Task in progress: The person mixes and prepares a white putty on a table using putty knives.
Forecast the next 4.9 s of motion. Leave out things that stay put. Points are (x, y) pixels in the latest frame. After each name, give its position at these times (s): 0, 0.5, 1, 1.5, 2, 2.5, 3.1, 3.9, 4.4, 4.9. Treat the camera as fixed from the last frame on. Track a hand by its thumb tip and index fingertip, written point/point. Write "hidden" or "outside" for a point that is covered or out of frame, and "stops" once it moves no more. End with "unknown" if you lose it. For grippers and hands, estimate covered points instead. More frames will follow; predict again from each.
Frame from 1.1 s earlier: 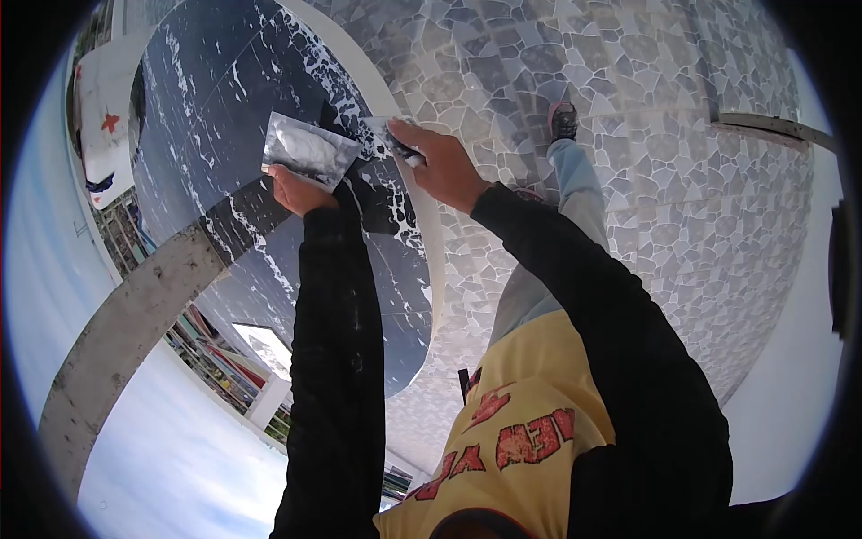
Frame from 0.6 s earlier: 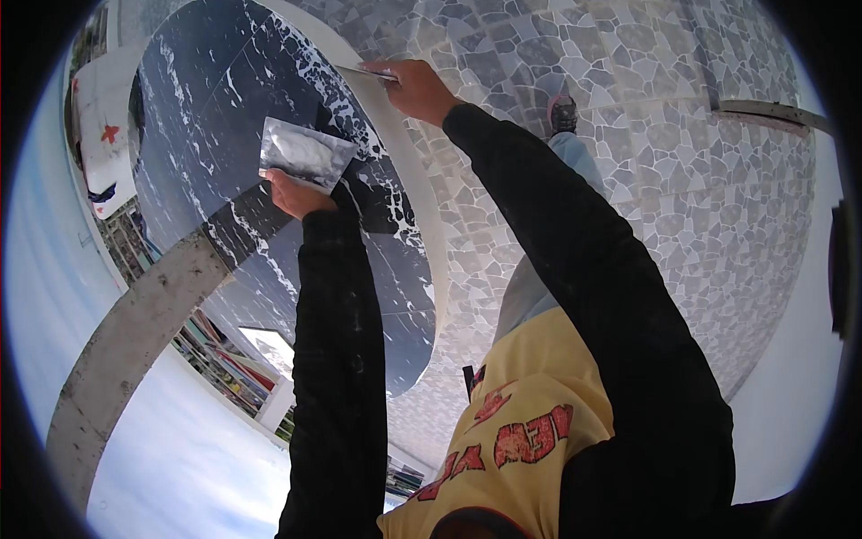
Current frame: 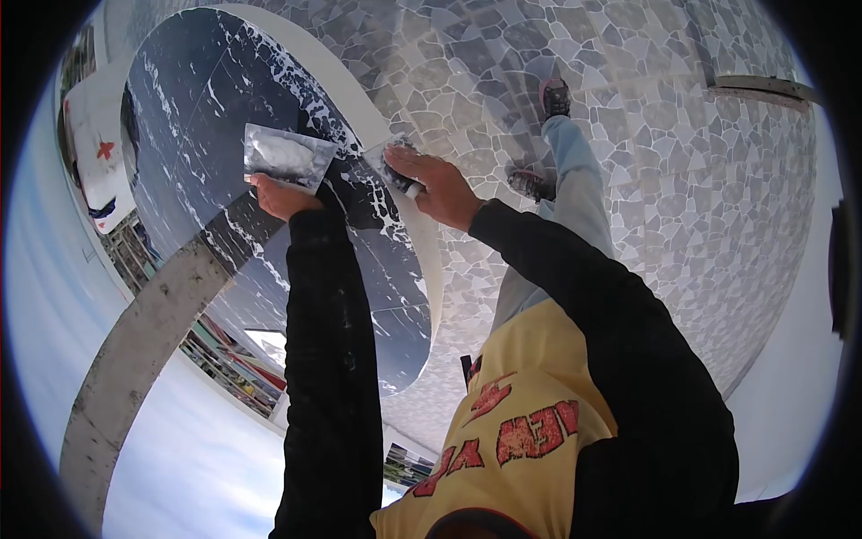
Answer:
smaller metal putty knife: (395, 166) (378, 120) (430, 153) (315, 11) outside (277, 15) outside outside (277, 15) (287, 4)
right hand: (422, 182)/(387, 151) (402, 134)/(370, 106) (448, 163)/(420, 144) (325, 18)/(322, 11) outside (294, 17)/(272, 12) outside outside (291, 15)/(264, 14) (301, 6)/(276, 7)

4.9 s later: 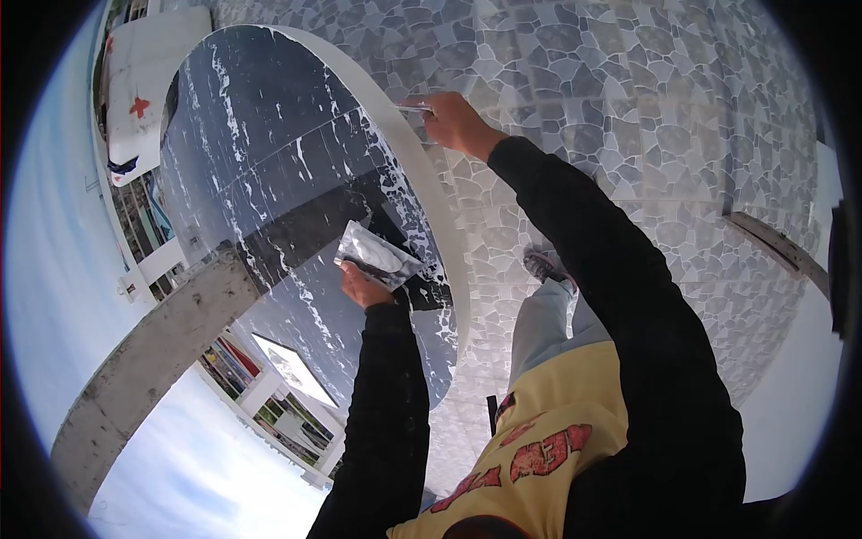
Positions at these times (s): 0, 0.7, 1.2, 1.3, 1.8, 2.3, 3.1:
wide metal putty knife with white putty: (376, 256) (374, 254) (450, 465) (435, 479) (391, 518) (398, 535) (419, 457)
smaller metal putty knife: (411, 109) (526, 227) (461, 529) (451, 528) (467, 523) outside (475, 533)
left hand: (340, 263)/(356, 247) (339, 265)/(353, 242) (394, 454)/(419, 448) (384, 469)/(408, 467) (355, 511)/(370, 507) (351, 527)/(370, 526) (343, 448)/(379, 422)
right hand: (426, 121)/(397, 104) (526, 249)/(515, 231) (487, 519)/outside (487, 516)/(427, 537) (487, 514)/(458, 519) outside (513, 529)/(453, 533)

